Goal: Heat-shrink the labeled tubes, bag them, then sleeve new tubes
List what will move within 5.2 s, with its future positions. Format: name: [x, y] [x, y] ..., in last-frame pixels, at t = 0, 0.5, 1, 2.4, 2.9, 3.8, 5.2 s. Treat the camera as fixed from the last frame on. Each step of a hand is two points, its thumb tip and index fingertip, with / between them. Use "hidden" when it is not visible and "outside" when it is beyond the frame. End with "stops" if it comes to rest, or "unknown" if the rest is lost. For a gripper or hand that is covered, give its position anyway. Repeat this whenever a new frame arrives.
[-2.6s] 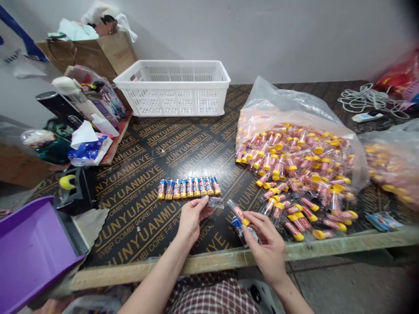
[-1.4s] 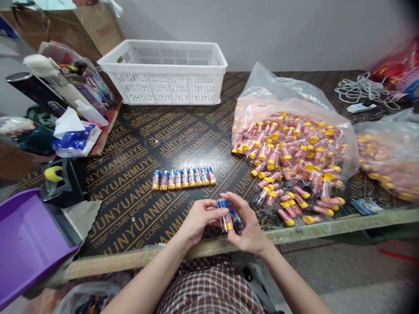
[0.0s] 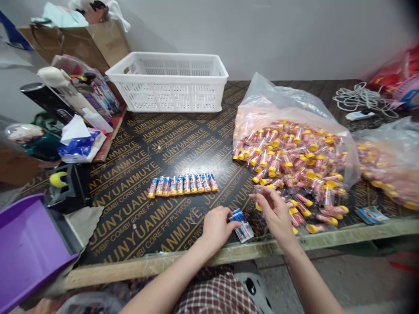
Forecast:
pink tube with yellow cap: [259, 200] [268, 211] [243, 207] [227, 225] [210, 211] [147, 189] [147, 189]
blue printed label sleeve: [238, 218] [240, 220] [215, 198] [226, 220] [209, 207] [147, 186] [147, 186]
pink tube with yellow cap: hidden hidden hidden [264, 207] [264, 207] [265, 204] [237, 204]
left hand: [237, 220]/[232, 219] [235, 220]/[235, 221] [217, 201]/[210, 195] [233, 218]/[228, 216] [213, 204]/[206, 203] [197, 193]/[196, 194] [211, 193]/[207, 193]
right hand: [258, 197]/[256, 189] [259, 208]/[264, 205] [248, 220]/[248, 208] [233, 237]/[229, 204] [231, 231]/[239, 195] [262, 205]/[268, 196] [245, 219]/[243, 208]

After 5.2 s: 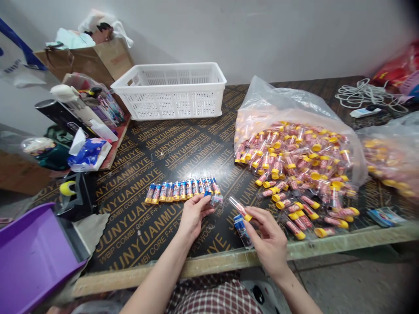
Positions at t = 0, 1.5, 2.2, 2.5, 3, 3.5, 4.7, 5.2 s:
pink tube with yellow cap: [240, 208] [233, 233] [139, 191] [144, 196] stops
blue printed label sleeve: [214, 200] [231, 228] [139, 187] [144, 193] stops
pink tube with yellow cap: hidden hidden hidden hidden [278, 204] [277, 215] [239, 212] [225, 215]
blue printed label sleeve: hidden hidden hidden hidden hidden [244, 223] [215, 203] [216, 205]
left hand: [213, 198]/[209, 197] [237, 225]/[235, 222] [151, 185]/[141, 189] [150, 184]/[144, 197] [155, 186]/[151, 189] [243, 224]/[240, 225] [211, 196]/[210, 200] [218, 201]/[215, 200]
right hand: [248, 224]/[246, 212] [239, 247]/[235, 209] [263, 200]/[258, 189] [262, 196]/[259, 191] [270, 206]/[270, 193] [274, 216]/[275, 212] [248, 229]/[246, 217] [240, 233]/[231, 220]

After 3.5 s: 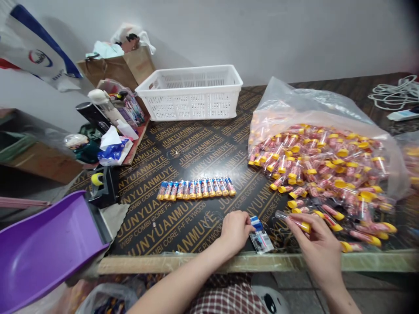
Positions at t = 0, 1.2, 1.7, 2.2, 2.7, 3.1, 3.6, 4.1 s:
pink tube with yellow cap: [294, 222] [252, 215] [237, 216] [246, 231] [248, 231] [241, 188] [237, 185] [237, 185]
blue printed label sleeve: [257, 227] [228, 204] [228, 205] [245, 225] [246, 225] [241, 185] [237, 183] [237, 183]
left hand: [256, 228]/[252, 229] [224, 195]/[222, 199] [231, 201]/[227, 200] [253, 225]/[249, 225] [254, 226]/[250, 224] [253, 227]/[249, 224] [251, 230]/[249, 229] [251, 229]/[250, 230]
right hand: [291, 221]/[291, 218] [261, 233]/[260, 219] [253, 235]/[244, 221] [252, 243]/[252, 206] [253, 245]/[254, 207] [247, 195]/[239, 171] [247, 166]/[245, 154] [255, 174]/[255, 165]

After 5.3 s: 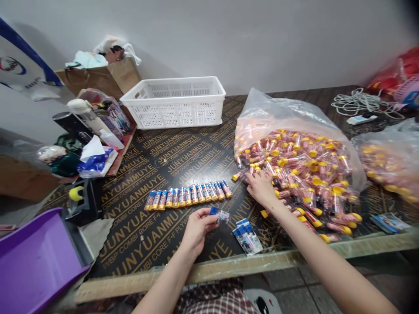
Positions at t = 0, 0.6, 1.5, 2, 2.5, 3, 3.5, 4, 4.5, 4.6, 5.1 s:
pink tube with yellow cap: [252, 173] [234, 216] [229, 236] [224, 235] [150, 200] stops
blue printed label sleeve: [219, 214] [209, 210] [227, 229] [222, 230] [151, 196] stops
pink tube with yellow cap: [238, 175] [238, 175] [238, 175] [238, 175] [231, 173] [250, 181] [278, 215] [265, 219] [243, 218] [241, 219] [231, 222]
blue printed label sleeve: hidden hidden hidden hidden hidden hidden [245, 229] [245, 229] [217, 209] stops
left hand: [220, 215]/[214, 211] [204, 203]/[203, 208] [232, 226]/[231, 225] [229, 224]/[226, 225] [154, 192]/[151, 193] [157, 192]/[150, 193] [245, 236]/[239, 234] [240, 232]/[238, 233] [217, 209]/[213, 208] [215, 207]/[213, 208] [211, 204]/[211, 209]
right hand: [251, 182]/[246, 175] [242, 227]/[238, 217] [236, 247]/[230, 211] [231, 247]/[226, 210] [237, 176]/[227, 170] [252, 188]/[251, 170] [272, 217]/[280, 196] [268, 225]/[266, 217] [253, 234]/[249, 220] [251, 235]/[245, 222] [243, 237]/[236, 224]

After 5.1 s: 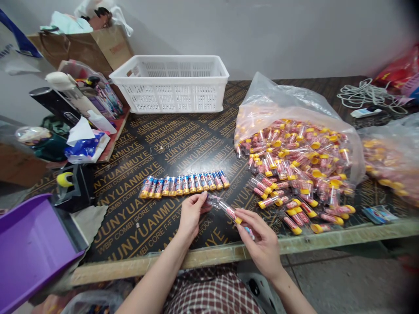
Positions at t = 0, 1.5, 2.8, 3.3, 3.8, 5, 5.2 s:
pink tube with yellow cap: [230, 212] [229, 228] [157, 186] [145, 188] stops
blue printed label sleeve: [213, 201] [228, 222] [157, 181] [146, 186] stops
pink tube with yellow cap: hidden hidden [267, 205] [268, 203] [263, 206] [235, 207] [228, 211]
blue printed label sleeve: hidden hidden hidden [241, 217] [243, 217] [213, 199] [214, 201]
left hand: [210, 193]/[209, 198] [235, 222]/[231, 217] [163, 179]/[150, 167] [243, 223]/[238, 219] [238, 220]/[236, 220] [208, 191]/[207, 197] [210, 192]/[209, 198]
right hand: [242, 226]/[235, 214] [235, 241]/[231, 205] [266, 206]/[256, 192] [267, 206]/[267, 199] [263, 209]/[260, 201] [244, 226]/[240, 212] [240, 228]/[234, 215]

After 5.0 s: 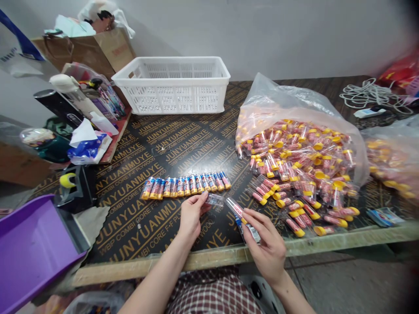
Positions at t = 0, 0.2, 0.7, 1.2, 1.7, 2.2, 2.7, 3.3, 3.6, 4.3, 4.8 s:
pink tube with yellow cap: [236, 209] [229, 213] [232, 227] [235, 231] [226, 224] [166, 187] [147, 189] stops
blue printed label sleeve: [215, 201] [216, 202] [230, 217] [233, 225] [225, 218] [166, 182] [148, 187] stops
pink tube with yellow cap: hidden hidden [255, 202] [255, 202] [255, 202] [256, 201] [256, 200] [265, 205] [258, 204] [239, 210] [227, 214]
blue printed label sleeve: hidden hidden hidden hidden hidden hidden [242, 220] [245, 219] [239, 214] [214, 199] [218, 203]
left hand: [209, 193]/[208, 198] [211, 194]/[210, 199] [234, 215]/[229, 213] [239, 223]/[233, 220] [230, 215]/[226, 214] [166, 181]/[162, 175] [234, 215]/[232, 214] [240, 220]/[239, 221] [235, 213]/[228, 213] [210, 192]/[209, 195] [220, 200]/[216, 197]
right hand: [246, 228]/[242, 214] [242, 230]/[235, 217] [239, 235]/[239, 204] [239, 243]/[239, 208] [233, 239]/[239, 202] [246, 220]/[255, 193] [257, 202]/[256, 193] [265, 209]/[265, 201] [263, 212]/[263, 205] [249, 227]/[245, 214] [242, 229]/[232, 218]

